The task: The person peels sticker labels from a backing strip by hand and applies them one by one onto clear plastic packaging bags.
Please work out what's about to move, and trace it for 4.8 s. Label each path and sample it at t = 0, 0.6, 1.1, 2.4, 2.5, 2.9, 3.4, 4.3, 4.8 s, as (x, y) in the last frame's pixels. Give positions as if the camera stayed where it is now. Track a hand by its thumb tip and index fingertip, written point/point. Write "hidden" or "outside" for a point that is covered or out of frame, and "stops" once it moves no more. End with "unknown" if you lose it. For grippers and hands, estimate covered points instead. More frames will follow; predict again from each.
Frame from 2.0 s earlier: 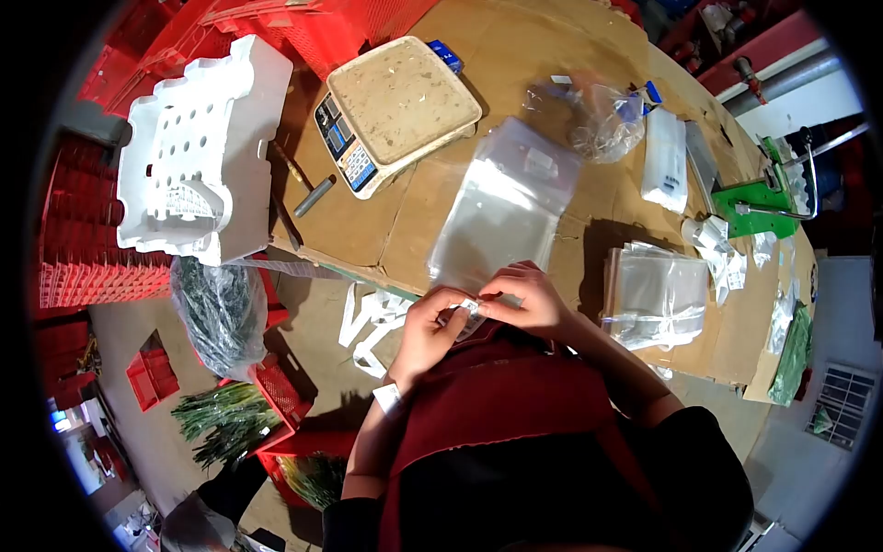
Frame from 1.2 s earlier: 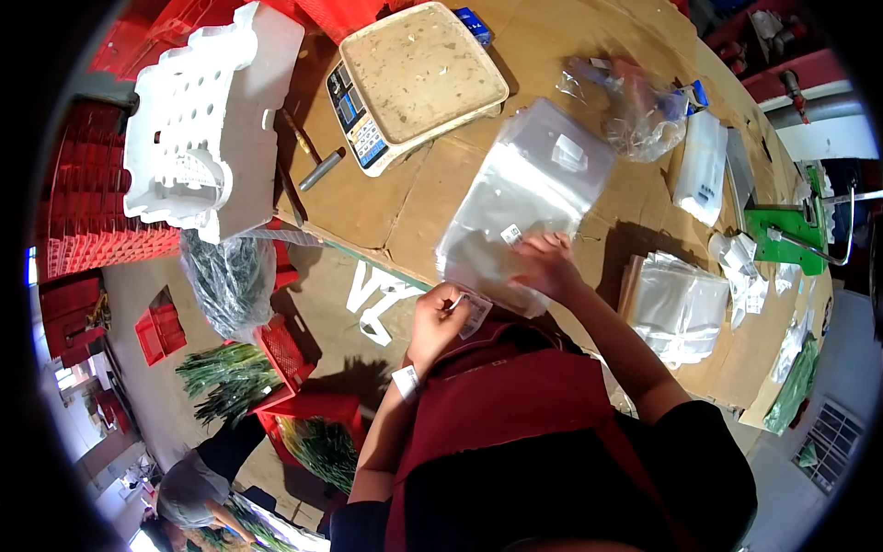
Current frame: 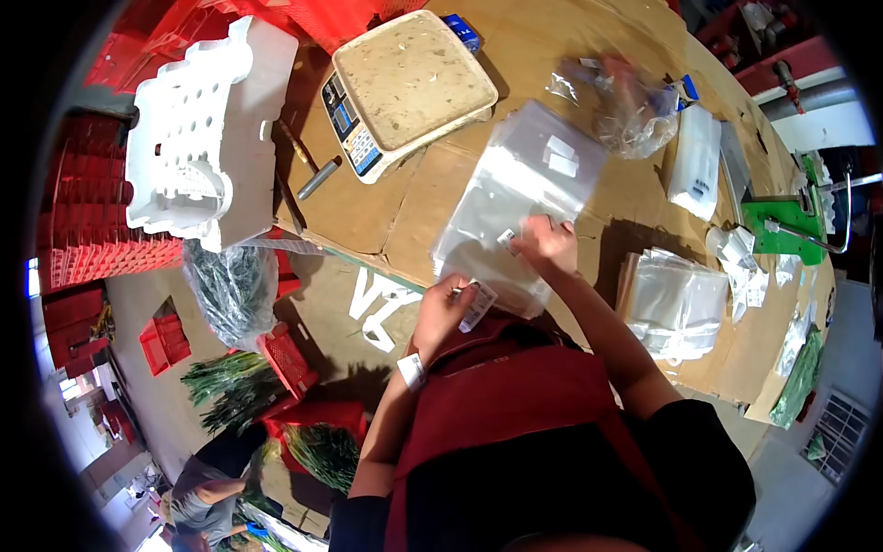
clear plastic bag: hidden hidden (508, 228) (518, 194) (529, 179) hidden hidden hidden hidden
right hand: (516, 247)/(526, 238) (497, 278)/(509, 271) (493, 279)/(502, 274) (552, 221)/(558, 211) (513, 268)/(519, 255) (515, 251)/(526, 239) (541, 238)/(544, 230) (567, 208)/(566, 206) (524, 229)/(536, 202)

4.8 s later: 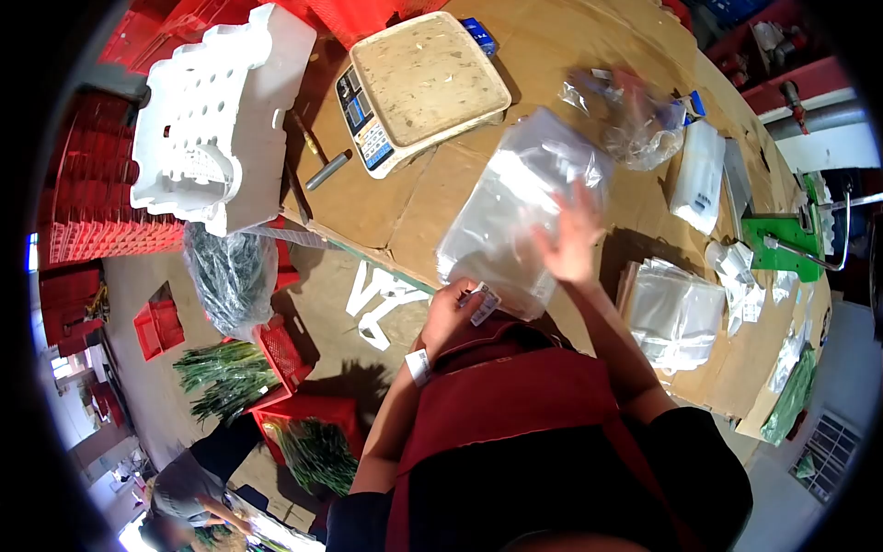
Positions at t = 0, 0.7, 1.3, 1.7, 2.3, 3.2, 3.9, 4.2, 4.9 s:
clear plastic bag: hidden (514, 228) (512, 227) (540, 185) hidden hidden hidden hidden hidden
right hand: (531, 231)/(544, 206) (515, 255)/(521, 238) (521, 267)/(523, 260) (521, 266)/(527, 260) (511, 272)/(522, 247) (560, 229)/(561, 229) (514, 263)/(521, 245) (534, 245)/(536, 243) (512, 264)/(517, 244)

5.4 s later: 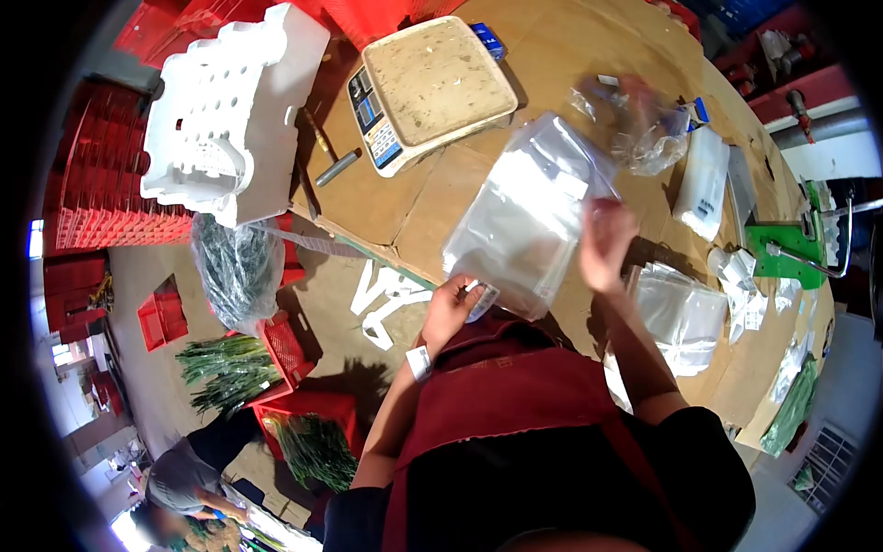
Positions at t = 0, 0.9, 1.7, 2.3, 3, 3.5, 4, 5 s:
right hand: (578, 224)/(584, 209) (512, 257)/(517, 253) (503, 284)/(513, 275) (518, 269)/(522, 264) (503, 276)/(508, 271) (519, 258)/(521, 250) (496, 294)/(502, 287) (498, 292)/(500, 285)

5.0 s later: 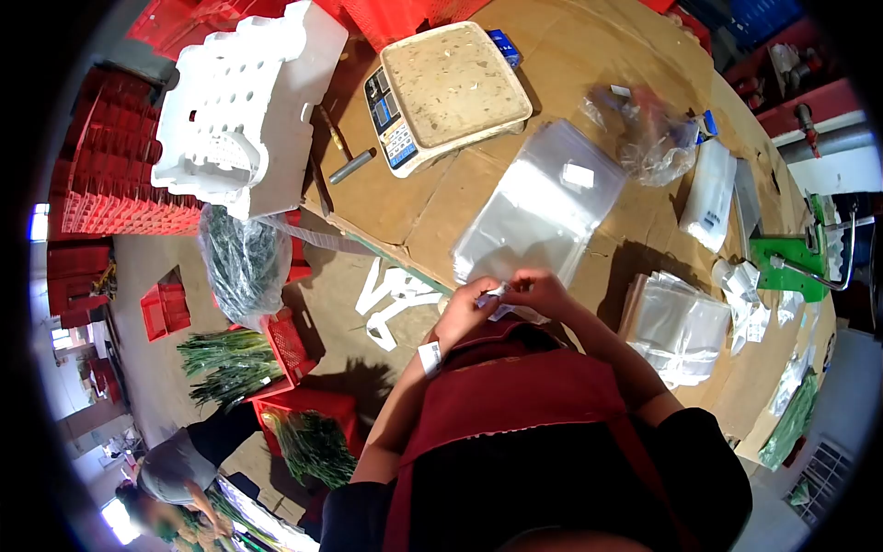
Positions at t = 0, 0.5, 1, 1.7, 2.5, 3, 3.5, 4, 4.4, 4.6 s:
left hand: (500, 302)/(501, 291) (486, 293)/(478, 296) (500, 299)/(501, 289) (484, 289)/(478, 293) (487, 296)/(482, 298) (501, 298)/(499, 290) (484, 296)/(478, 297) (486, 298)/(479, 300) (501, 296)/(503, 286) (503, 300)/(504, 292)
right hand: (507, 295)/(510, 288) (529, 276)/(535, 267) (504, 293)/(510, 285) (560, 239)/(564, 237) (528, 277)/(531, 269) (509, 289)/(517, 280) (526, 281)/(532, 264) (534, 271)/(538, 266) (575, 241)/(579, 234) (509, 293)/(516, 288)

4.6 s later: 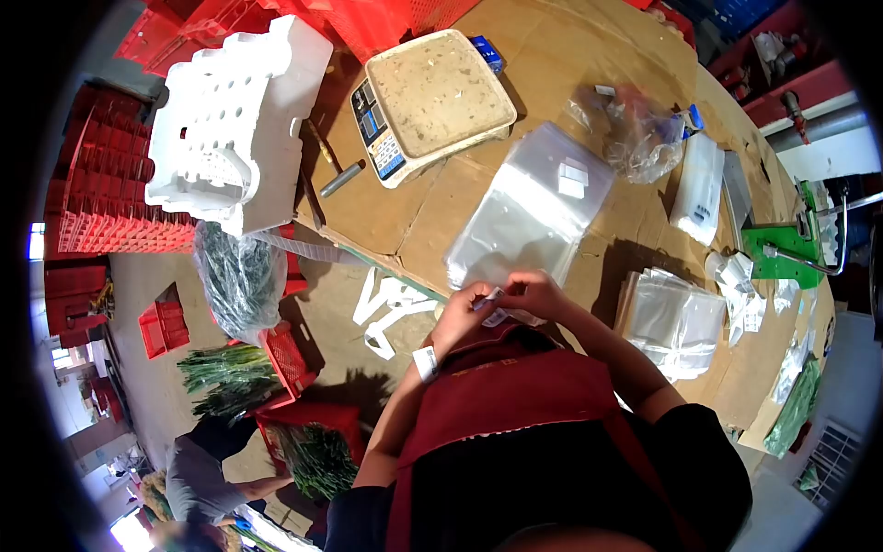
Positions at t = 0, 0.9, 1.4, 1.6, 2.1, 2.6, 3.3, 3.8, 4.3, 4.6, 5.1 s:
left hand: (496, 304)/(497, 296) (494, 300)/(490, 293) (477, 301)/(475, 300) (483, 302)/(475, 307) (482, 300)/(475, 304) (480, 304)/(481, 297) (479, 295)/(475, 298) (494, 298)/(492, 290) (477, 298)/(472, 301) (478, 300)/(471, 304) (490, 303)/(490, 292)
right hand: (501, 297)/(508, 292) (536, 260)/(541, 248) (520, 270)/(525, 252) (520, 280)/(522, 270) (578, 221)/(580, 211) (507, 273)/(516, 271) (516, 282)/(515, 269) (497, 287)/(502, 280) (512, 285)/(515, 259) (517, 285)/(520, 273) (543, 252)/(550, 241)

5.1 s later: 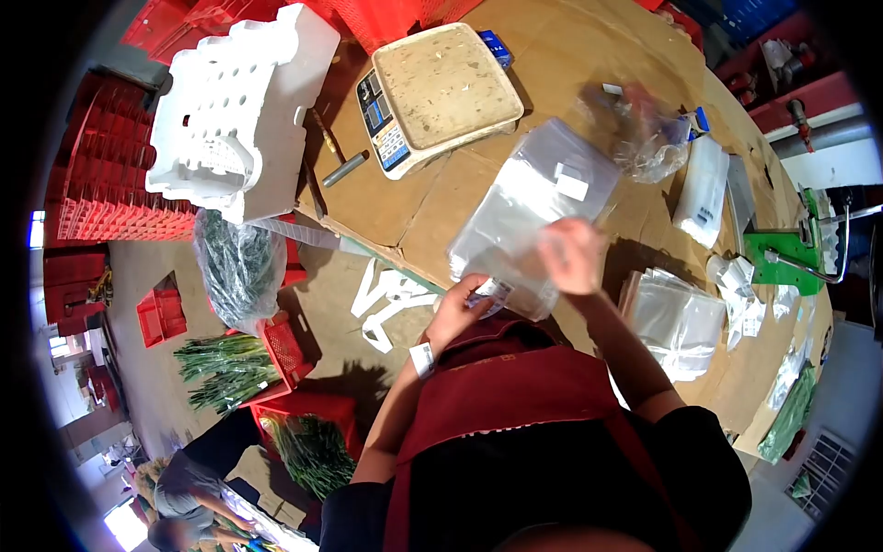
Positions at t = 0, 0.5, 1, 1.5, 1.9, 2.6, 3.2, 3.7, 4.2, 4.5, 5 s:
sticker label backing strip: (491, 294) (479, 304) (478, 306) (477, 310) (470, 316) (487, 302) (484, 308) (486, 302) stops
clear plastic bag: hidden hidden hidden hidden hidden hidden (523, 229) (536, 203) hidden hidden hidden
left hand: (491, 297)/(492, 286) (477, 290)/(472, 294) (476, 290)/(468, 296) (473, 295)/(466, 300) (471, 295)/(464, 301) (491, 300)/(491, 292) (486, 297)/(481, 298) (483, 293)/(482, 292) (487, 303)/(488, 298) (483, 302)/(483, 297) (490, 296)/(486, 292)
right hand: (546, 247)/(554, 237) (525, 259)/(533, 244) (521, 273)/(526, 268) (522, 272)/(526, 270) (541, 250)/(543, 249) (511, 274)/(517, 272) (525, 264)/(531, 233) (587, 228)/(586, 211) (501, 288)/(504, 283) (491, 296)/(497, 292) (491, 289)/(498, 285)

